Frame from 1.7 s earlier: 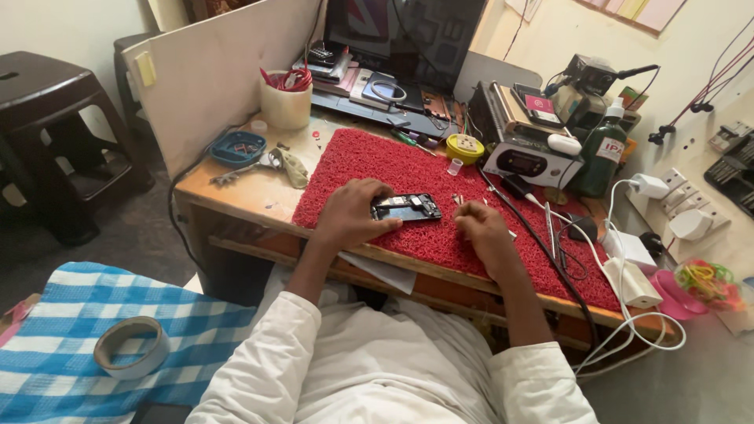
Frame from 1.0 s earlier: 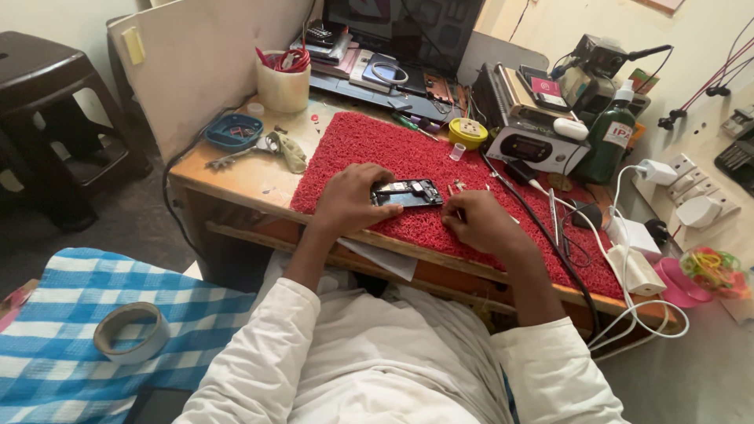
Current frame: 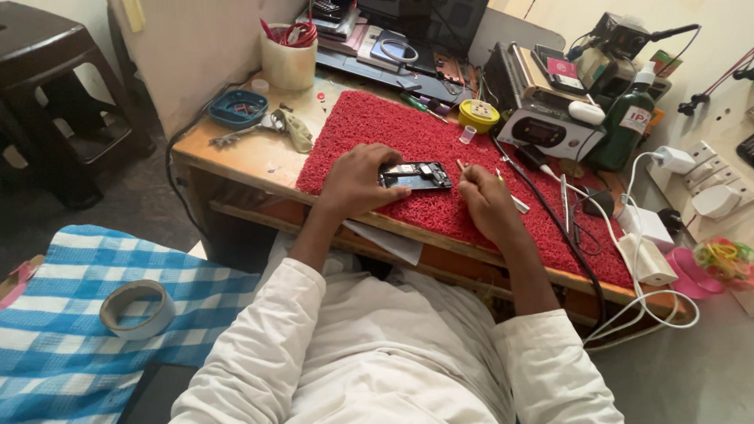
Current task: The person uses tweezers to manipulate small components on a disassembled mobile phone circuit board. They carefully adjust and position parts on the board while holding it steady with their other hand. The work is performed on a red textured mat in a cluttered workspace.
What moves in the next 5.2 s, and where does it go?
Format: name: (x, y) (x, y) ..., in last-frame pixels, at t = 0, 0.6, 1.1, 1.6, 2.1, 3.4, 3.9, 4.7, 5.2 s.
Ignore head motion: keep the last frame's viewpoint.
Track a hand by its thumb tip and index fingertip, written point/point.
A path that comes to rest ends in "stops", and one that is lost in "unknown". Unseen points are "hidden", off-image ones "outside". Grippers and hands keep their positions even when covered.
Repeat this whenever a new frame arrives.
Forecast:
opened black mobile phone: (413, 177) (411, 178) (413, 177) (420, 180) (420, 184) (437, 189) stops
copper-coloured precision screwdriver: (463, 168) (467, 161) (466, 173) (478, 166) (480, 165) (492, 180) (481, 189) (478, 183) (475, 175)
small black and silver phone component: (425, 170) (425, 170) (430, 170) (446, 161) (446, 182) (482, 167) (469, 160) (459, 177) (446, 174)
left hand: (409, 193)/(398, 165) (407, 195)/(398, 165) (411, 196)/(403, 158) (411, 199)/(406, 157) (408, 202)/(408, 159) (476, 176)/(475, 150) (461, 162)/(458, 157) (410, 181)/(412, 175) (413, 182)/(415, 174)
right hand: (462, 183)/(461, 189) (445, 164)/(451, 162) (445, 180)/(452, 177) (457, 173)/(460, 171) (458, 179)/(461, 174) (486, 167)/(487, 162) (476, 169)/(473, 166) (468, 177)/(469, 170) (451, 177)/(457, 172)

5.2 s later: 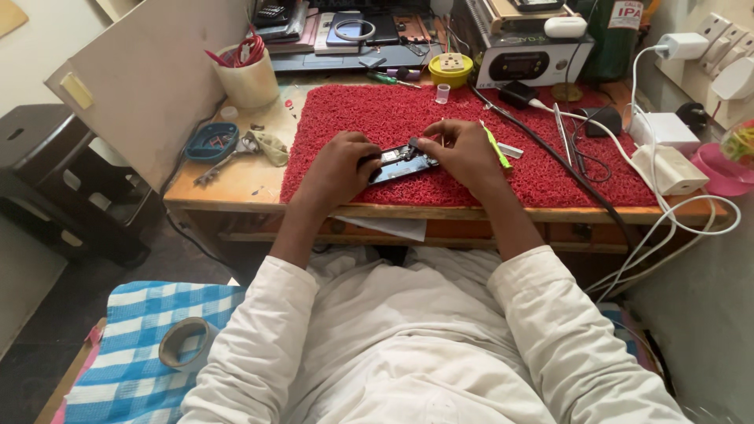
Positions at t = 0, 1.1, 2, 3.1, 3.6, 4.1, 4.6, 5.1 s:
copper-coloured precision screwdriver: (443, 137) (443, 151) (445, 151) (439, 156) hidden hidden hidden hidden
small black and silver phone component: (415, 144) (420, 128) (420, 136) (417, 141) (419, 146) stops
left hand: (380, 163)/(380, 155) (410, 137)/(408, 123) (413, 146)/(403, 127) (410, 135)/(405, 133) (408, 139)/(405, 136) (401, 149)/(407, 133) (404, 148)/(414, 131) (408, 150)/(411, 144)
right hand: (419, 146)/(426, 139) (427, 131)/(429, 130) (434, 130)/(430, 127) (427, 140)/(422, 133) stops

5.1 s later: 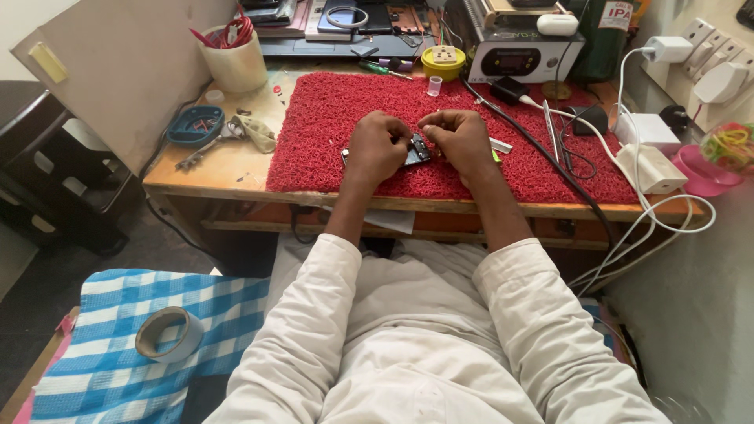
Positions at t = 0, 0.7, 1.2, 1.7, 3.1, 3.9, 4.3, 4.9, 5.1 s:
opened black mobile phone: (410, 153) (399, 154) (383, 157) (385, 155) (379, 160) stops
copper-coloured precision screwdriver: hidden (442, 108) (445, 99) (450, 97) (467, 118) (452, 123) (451, 121) (448, 131) (459, 131)
left hand: (405, 140)/(409, 135) (399, 118)/(404, 116) (377, 177)/(361, 119) (371, 182)/(365, 127) (367, 182)/(361, 141) stops
right hand: (425, 129)/(420, 125) (445, 114)/(448, 99) (443, 121)/(449, 93) (449, 99)/(451, 106) (481, 111)/(496, 91) (461, 114)/(466, 93) (458, 113)/(457, 90) (440, 140)/(448, 137) (447, 127)/(449, 126)

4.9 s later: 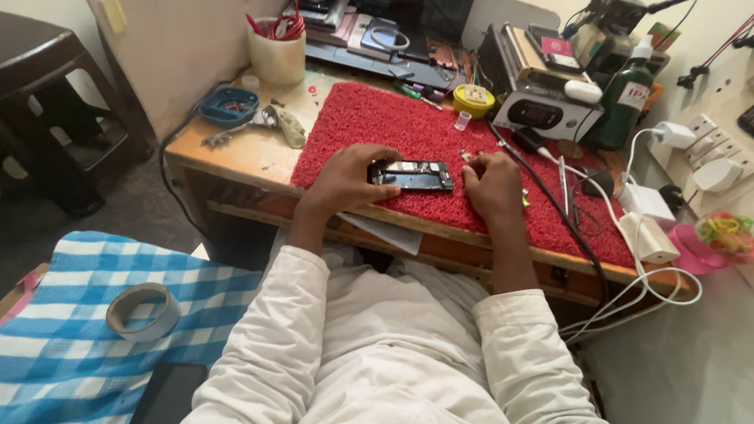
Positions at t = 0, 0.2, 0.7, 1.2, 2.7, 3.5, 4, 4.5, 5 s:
opened black mobile phone: (412, 175) (410, 174) (409, 171) (412, 170) (415, 170) (432, 170) (432, 170) (432, 169) (426, 168)
copper-coloured precision screwdriver: (474, 161) (485, 163) (496, 169) (470, 171) (448, 183) (465, 155) (464, 156) (460, 158) (450, 163)
left hand: (397, 194)/(397, 159) (396, 191)/(397, 156) (395, 190)/(395, 154) (402, 175)/(399, 151) (432, 178)/(424, 168) (431, 173)/(423, 171) (430, 171)/(422, 171) stops
right hand: (465, 168)/(472, 167) (475, 157)/(476, 157) (495, 151)/(496, 136) (465, 155)/(462, 150) (437, 166)/(435, 162) (479, 150)/(498, 121) (476, 153)/(483, 130) (472, 153)/(480, 132) (461, 156)/(465, 153)

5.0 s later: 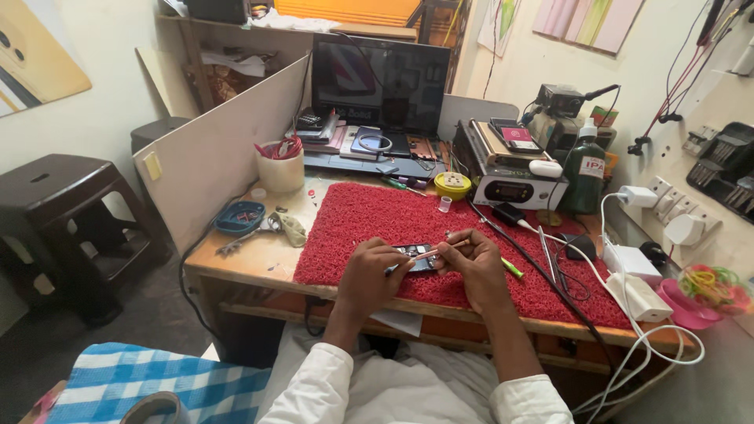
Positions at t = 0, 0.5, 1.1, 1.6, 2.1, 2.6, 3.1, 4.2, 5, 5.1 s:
copper-coloured precision screwdriver: (434, 252) (434, 252) (425, 253) (426, 257) (428, 259) (425, 259) stops
left hand: (411, 265)/(409, 262) (404, 261)/(402, 258) (398, 251)/(394, 251) (400, 252)/(396, 254) (400, 253)/(396, 256) (400, 251)/(393, 257) (400, 253)/(394, 259) (398, 250)/(391, 257) (401, 254)/(396, 250) (397, 252)/(394, 249)
right hand: (443, 244)/(447, 241) (437, 257)/(450, 248) (436, 255)/(433, 260) (433, 258)/(437, 263) (429, 260)/(434, 264) (429, 258)/(433, 269) (427, 258)/(431, 269) (426, 259)/(427, 266) (426, 267)/(429, 259) (427, 268)/(429, 260)

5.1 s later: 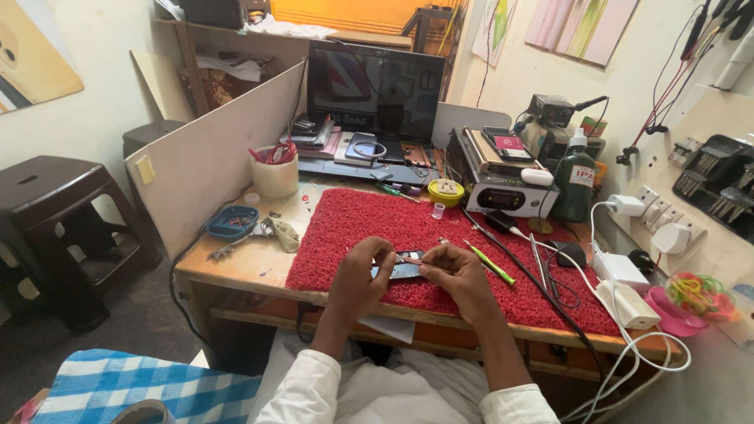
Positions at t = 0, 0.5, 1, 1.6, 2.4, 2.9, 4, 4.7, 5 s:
opened black mobile phone: (402, 267) (402, 267) (402, 267) (402, 267) (402, 267) (402, 267) (402, 267) (386, 247) (386, 260)
copper-coloured precision screwdriver: (416, 261) (413, 261) (413, 263) (417, 264) (417, 262) (428, 262) (444, 199) (436, 259) (433, 279)
left hand: (394, 254)/(390, 251) (392, 254)/(389, 251) (393, 254)/(390, 252) (394, 254)/(390, 252) (392, 258)/(394, 246) (393, 265)/(398, 248) (377, 225)/(371, 179) (373, 273)/(370, 219) (370, 283)/(368, 231)
right hand: (422, 270)/(425, 262) (422, 270)/(422, 256) (420, 267)/(419, 263) (419, 271)/(418, 266) (420, 269)/(417, 265) (430, 268)/(429, 260) (440, 200)/(437, 194) (424, 266)/(450, 239) (423, 283)/(443, 249)

